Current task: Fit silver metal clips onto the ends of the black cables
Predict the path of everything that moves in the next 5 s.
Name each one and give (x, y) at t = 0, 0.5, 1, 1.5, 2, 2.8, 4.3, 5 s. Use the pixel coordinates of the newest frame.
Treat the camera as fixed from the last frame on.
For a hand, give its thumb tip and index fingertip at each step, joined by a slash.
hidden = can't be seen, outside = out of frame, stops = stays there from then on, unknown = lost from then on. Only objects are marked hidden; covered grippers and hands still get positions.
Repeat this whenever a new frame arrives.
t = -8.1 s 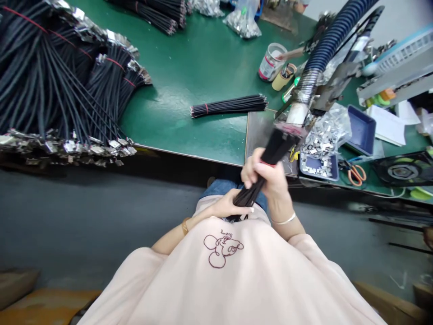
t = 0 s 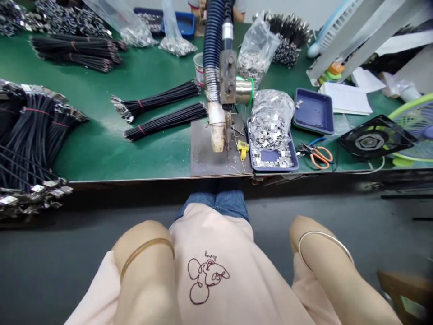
black cable bundle with bare ends: (166, 122) (166, 122) (166, 122) (163, 121) (173, 197) (190, 205) (167, 155) (176, 158)

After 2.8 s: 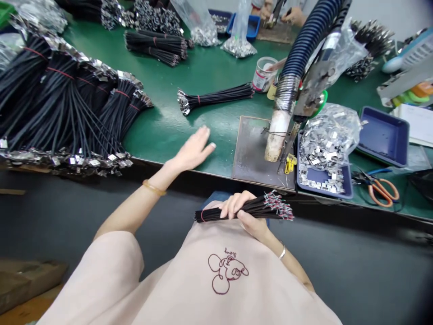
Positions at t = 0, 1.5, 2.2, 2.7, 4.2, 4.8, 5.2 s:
black cable bundle with bare ends: (242, 210) (217, 153) (225, 157) stops
silver metal clip: hidden hidden hidden hidden (276, 181) (286, 179) (282, 183)
left hand: (213, 151)/(207, 135) (219, 157)/(210, 158) (243, 151)/(232, 151) (261, 167)/(261, 167) (272, 185)/(273, 187) (275, 185)/(272, 187) (276, 186)/(273, 188)
right hand: (239, 213)/(237, 212) (290, 192)/(294, 181) (318, 174)/(317, 178) (317, 172)/(319, 175) (280, 186)/(277, 187) (297, 187)/(289, 184) (281, 191)/(283, 187)

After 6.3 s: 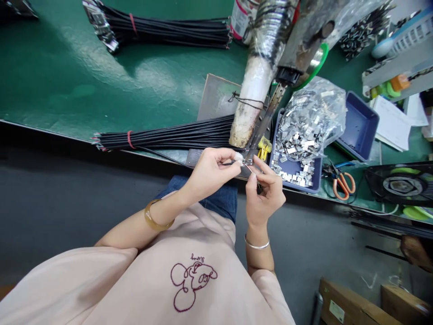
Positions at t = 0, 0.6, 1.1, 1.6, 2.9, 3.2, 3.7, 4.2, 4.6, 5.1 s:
silver metal clip: (248, 162) (249, 164) (248, 176) (249, 165) (246, 175) (247, 167) (246, 165) (245, 169) (236, 199) hidden
left hand: (242, 165)/(241, 169) (239, 167)/(239, 172) (238, 178)/(241, 180) (241, 169)/(237, 176) (242, 179)/(239, 185) (240, 173)/(237, 176) (242, 167)/(238, 171) (241, 172)/(236, 176) (230, 200)/(224, 208) (229, 148)/(227, 155)
right hand: (251, 175)/(252, 177) (248, 174)/(247, 174) (256, 173)/(257, 176) (248, 171)/(248, 172) (253, 176)/(253, 176) (270, 178)/(273, 178) (249, 172)/(248, 174) (248, 180)/(248, 184) (321, 192)/(329, 192) (285, 163)/(285, 169)

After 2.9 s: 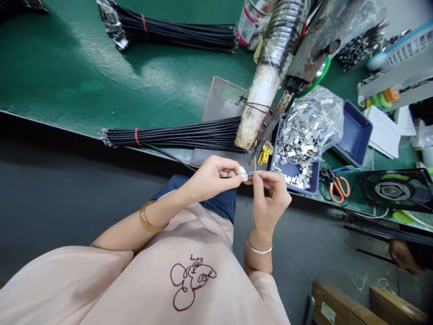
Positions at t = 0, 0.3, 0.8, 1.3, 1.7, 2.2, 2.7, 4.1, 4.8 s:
silver metal clip: (250, 176) (251, 168) (250, 166) (249, 169) (238, 199) hidden hidden hidden hidden
silver metal clip: hidden hidden hidden hidden hidden hidden (296, 177) (249, 173) (255, 171)
left hand: (246, 180)/(243, 185) (244, 174)/(241, 177) (246, 168)/(243, 171) (245, 173)/(240, 177) (233, 199)/(227, 208) (233, 149)/(231, 156) (241, 187)/(240, 192) (243, 177)/(244, 179) (244, 174)/(240, 179)
right hand: (256, 176)/(256, 177) (273, 179)/(276, 180) (252, 173)/(252, 175) (251, 180)/(252, 184) (321, 193)/(328, 193) (285, 166)/(285, 171) (291, 171)/(289, 175) (252, 179)/(248, 178) (258, 182)/(261, 183)

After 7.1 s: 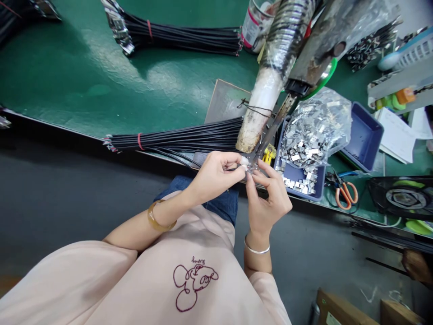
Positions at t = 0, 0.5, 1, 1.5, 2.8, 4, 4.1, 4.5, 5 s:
silver metal clip: (251, 167) (252, 182) (252, 177) (251, 170) hidden hidden hidden hidden hidden
silver metal clip: hidden hidden hidden hidden hidden (265, 181) (253, 177) (249, 176) (247, 180)
left hand: (246, 171)/(240, 178) (243, 185)/(248, 189) (245, 182)/(236, 190) (248, 176)/(243, 181) (237, 191)/(240, 192) (243, 179)/(238, 186) (243, 180)/(240, 183) (247, 183)/(241, 187) (241, 185)/(237, 191)
right hand: (250, 176)/(250, 179) (260, 175)/(261, 180) (287, 189)/(292, 186) (252, 177)/(252, 181) (306, 180)/(311, 175) (266, 185)/(267, 189) (255, 183)/(254, 185) (251, 181)/(248, 181) (251, 189)/(245, 185)

